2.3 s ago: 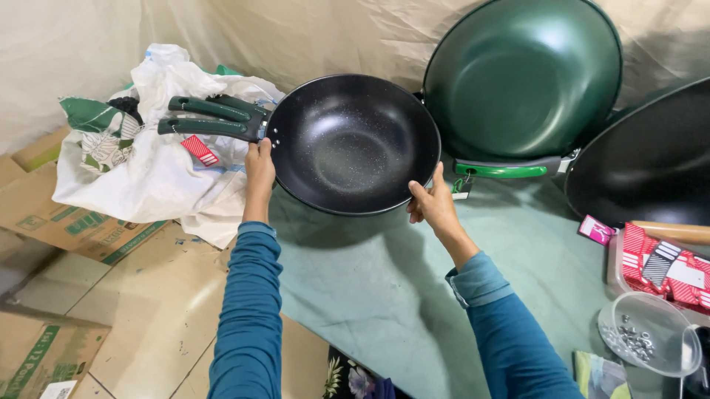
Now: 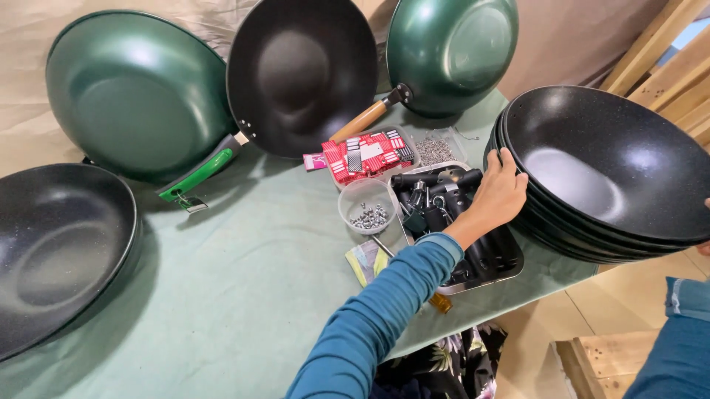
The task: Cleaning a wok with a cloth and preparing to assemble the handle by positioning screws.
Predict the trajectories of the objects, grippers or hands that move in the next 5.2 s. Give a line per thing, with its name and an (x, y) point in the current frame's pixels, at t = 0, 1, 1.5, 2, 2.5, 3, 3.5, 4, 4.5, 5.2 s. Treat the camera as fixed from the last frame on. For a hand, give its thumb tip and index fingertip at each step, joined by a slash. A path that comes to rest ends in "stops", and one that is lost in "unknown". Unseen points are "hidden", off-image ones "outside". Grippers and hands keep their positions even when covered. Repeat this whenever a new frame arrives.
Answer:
handleless green wok with black interior: (610, 164) (616, 147) (577, 102) (494, 97) (383, 115) (301, 158) (252, 214) (240, 279) (234, 293) (260, 271)
left hand: (524, 173)/(505, 148) (529, 165)/(497, 143) (486, 155)/(453, 129) (406, 178)/(396, 158) (343, 218)/(320, 215) (357, 249)/(350, 234) (360, 256)/(369, 241) (334, 313)/(334, 283) (265, 345)/(303, 312) (149, 325)/(224, 311)

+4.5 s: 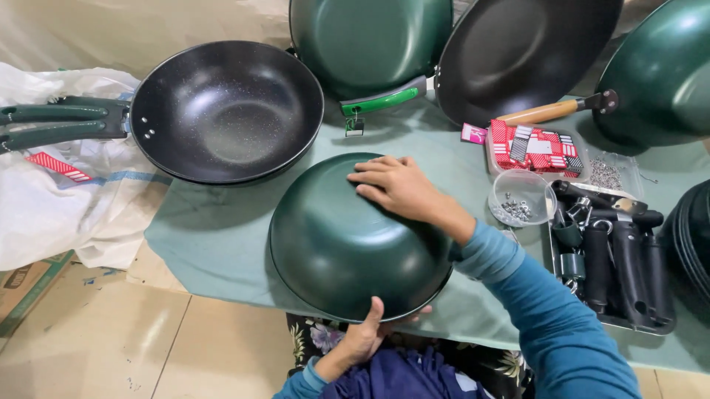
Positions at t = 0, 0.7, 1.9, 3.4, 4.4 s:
handleless green wok with black interior: (361, 237) (374, 226) (408, 201) (405, 192) (403, 190)
green patterned cloth: (509, 237) (509, 237) (509, 237) (507, 262) (455, 282)
left hand: (377, 297)/(409, 283) (279, 229)/(338, 247) (347, 257)/(335, 238) (371, 258)/(353, 237) (365, 257)/(352, 236)
right hand: (359, 190)/(349, 179) (466, 215)/(459, 209) (484, 243)/(474, 231) (475, 304)/(468, 281) (442, 304)/(421, 290)

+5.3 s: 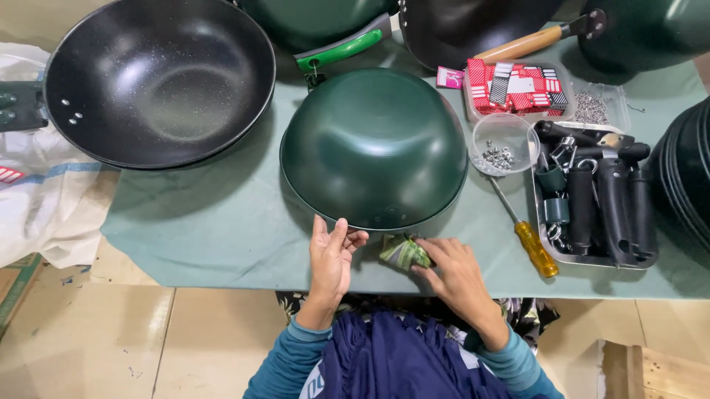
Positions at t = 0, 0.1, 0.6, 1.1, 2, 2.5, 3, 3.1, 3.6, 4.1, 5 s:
green patterned cloth: (405, 253) (406, 249) (386, 252) (382, 250) (372, 249) (374, 249) (368, 247) (368, 248) (367, 240) stops
left hand: (342, 225)/(330, 206) (342, 226)/(332, 207) (343, 228)/(331, 209) (342, 225)/(323, 207) (335, 223)/(317, 205) (356, 227)/(309, 203) (362, 241)/(307, 216) (362, 242)/(307, 216) (332, 232)/(291, 206) (449, 204)/(447, 170) (497, 143)/(493, 144)
right hand: (413, 268)/(417, 241) (407, 260)/(418, 238) (392, 241)/(397, 246) (387, 246)/(386, 247) (384, 250)/(384, 247) (390, 249)/(397, 242) (380, 250)/(379, 240) (381, 251)/(379, 240) (417, 238)/(412, 233) (477, 207)/(473, 201) (498, 143)/(490, 145)

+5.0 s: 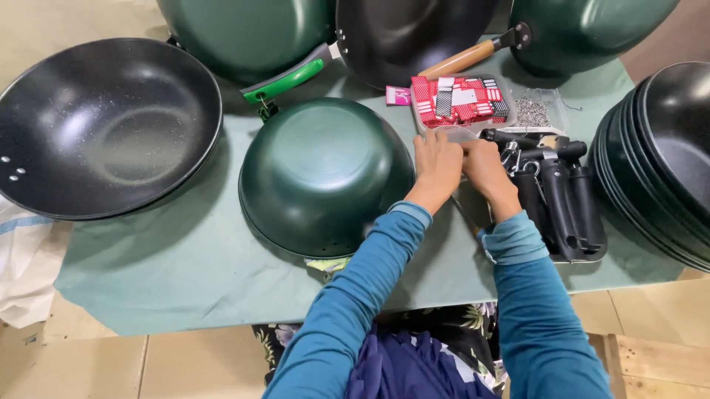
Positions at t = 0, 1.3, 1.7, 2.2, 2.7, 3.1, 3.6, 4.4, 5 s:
left hand: (454, 153)/(450, 154) (435, 150)/(430, 144) (436, 148)/(430, 139) (434, 149)/(430, 145) (435, 150)/(431, 145) (432, 151)/(429, 144) (435, 150)/(425, 144) (428, 151)/(425, 143) (428, 148)/(422, 140)
right hand: (458, 152)/(451, 155) (447, 163)/(451, 165) (445, 165)/(452, 164) (448, 166)/(455, 167) (451, 158)/(448, 158) (453, 161)/(448, 159) (447, 169)/(445, 167) (445, 163)/(443, 159) (436, 173)/(441, 171)

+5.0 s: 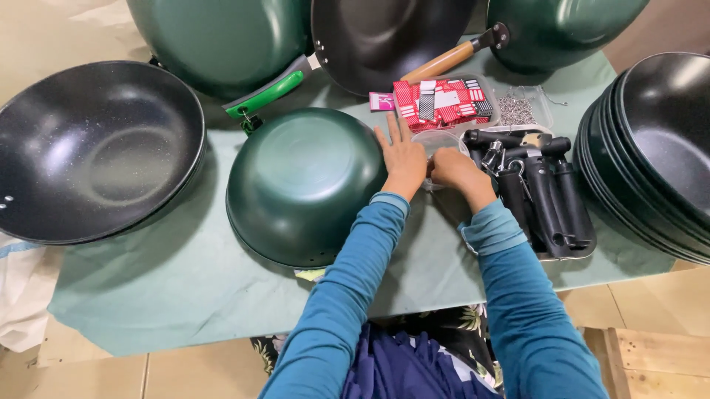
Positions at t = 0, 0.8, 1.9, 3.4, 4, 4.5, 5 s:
right hand: (426, 175)/(432, 173) (428, 163)/(434, 165) (434, 155)/(434, 158) (434, 158)/(437, 158) (442, 156)/(444, 152) (440, 159)/(441, 158) (433, 156)/(436, 159)

